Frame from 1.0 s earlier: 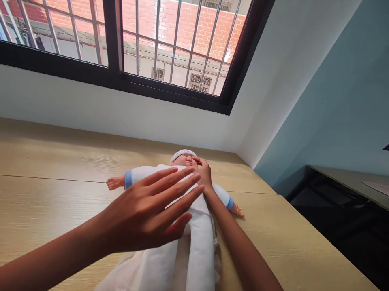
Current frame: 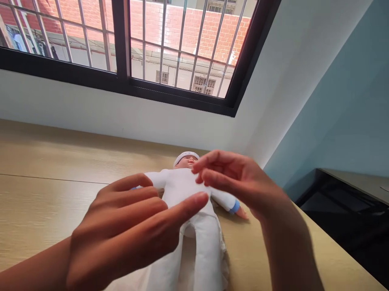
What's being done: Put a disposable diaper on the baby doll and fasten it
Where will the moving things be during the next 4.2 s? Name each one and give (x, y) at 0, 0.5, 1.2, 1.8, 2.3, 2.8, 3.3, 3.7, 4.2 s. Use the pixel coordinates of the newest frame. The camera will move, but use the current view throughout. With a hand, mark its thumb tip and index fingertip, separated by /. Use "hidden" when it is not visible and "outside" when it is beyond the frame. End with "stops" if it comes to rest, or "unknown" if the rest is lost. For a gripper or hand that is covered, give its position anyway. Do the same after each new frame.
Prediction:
left hand: (178, 220)/(209, 199) (164, 212)/(203, 225) (164, 209)/(210, 232) (166, 210)/(212, 230) (166, 205)/(204, 222) unknown
right hand: (201, 176)/(194, 171) (202, 218)/(204, 213) (202, 224)/(202, 210) (210, 233)/(210, 217) (195, 208)/(199, 204) (204, 216)/(205, 210) (200, 216)/(203, 209) (203, 219)/(207, 209) (199, 216)/(206, 207)

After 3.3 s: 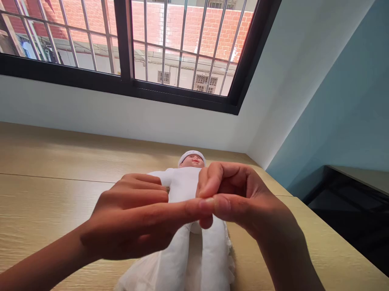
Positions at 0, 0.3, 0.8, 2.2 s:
left hand: (168, 202)/(211, 214) (169, 202)/(216, 215) (177, 202)/(218, 214) unknown
right hand: (208, 208)/(211, 201) (211, 211)/(215, 202) (208, 208)/(214, 200) outside/(197, 285)

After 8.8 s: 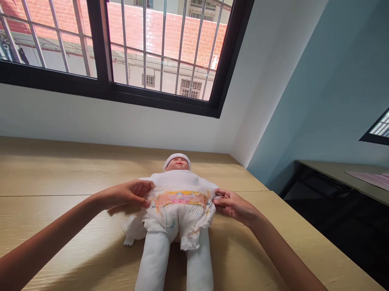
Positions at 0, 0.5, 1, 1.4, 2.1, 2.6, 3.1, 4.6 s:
left hand: (155, 207)/(157, 202) (153, 204)/(154, 198) (152, 200)/(153, 198) (152, 203)/(151, 200) (154, 206)/(150, 205) (162, 188)/(168, 185) (206, 236)/(210, 227) (206, 252)/(210, 232)
right hand: (213, 203)/(208, 195) (213, 203)/(207, 196) (213, 201)/(209, 195) (214, 200)/(211, 194) (207, 219)/(207, 208) (215, 213)/(212, 204) (209, 215)/(208, 202) (213, 207)/(212, 201)

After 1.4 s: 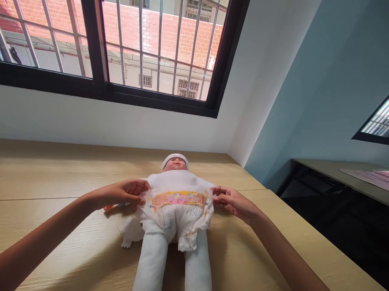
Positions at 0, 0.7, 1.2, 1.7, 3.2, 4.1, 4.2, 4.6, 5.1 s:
left hand: (149, 203)/(149, 201) (151, 207)/(148, 206) (160, 188)/(165, 186) (204, 236)/(208, 226) (204, 252)/(208, 231) (198, 225)/(204, 208) (200, 227)/(206, 212) (208, 252)/(214, 235) (209, 265)/(211, 243)
right hand: (212, 199)/(209, 193) (205, 219)/(205, 208) (212, 212)/(210, 204) (207, 214)/(206, 202) (211, 207)/(210, 201) (205, 196)/(207, 212) (200, 195)/(203, 205) (203, 192)/(202, 192) (206, 187)/(203, 192)

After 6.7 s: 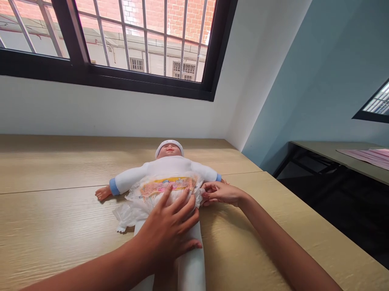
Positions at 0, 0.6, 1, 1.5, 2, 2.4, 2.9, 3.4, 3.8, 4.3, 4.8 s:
left hand: (204, 245)/(199, 214) (204, 246)/(196, 216) (204, 246)/(197, 216) (203, 246)/(197, 216) (203, 246)/(198, 215) (204, 245)/(199, 213) (204, 245)/(199, 213) (205, 246)/(199, 214) (204, 245)/(200, 212) (203, 248)/(199, 213) (206, 236)/(201, 214)
right hand: (201, 196)/(201, 196) (201, 194)/(203, 189) (199, 205)/(201, 194) (211, 205)/(205, 192) (210, 201)/(210, 197) (207, 219)/(204, 216) (207, 223)/(202, 207) (214, 215)/(206, 203) (213, 217)/(208, 205) (221, 218)/(212, 212) (214, 229)/(210, 221)

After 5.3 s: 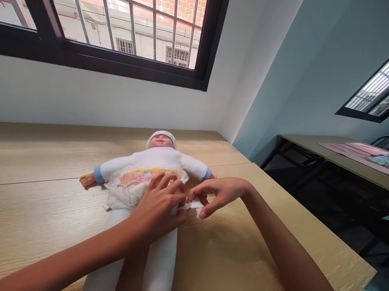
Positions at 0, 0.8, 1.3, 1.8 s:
left hand: (180, 208)/(185, 210) (183, 194)/(180, 207) (184, 194)/(181, 204) (184, 198)/(182, 203)
right hand: (202, 223)/(193, 212) (184, 215)/(184, 196) (196, 200)/(189, 180) (199, 205)/(184, 184)

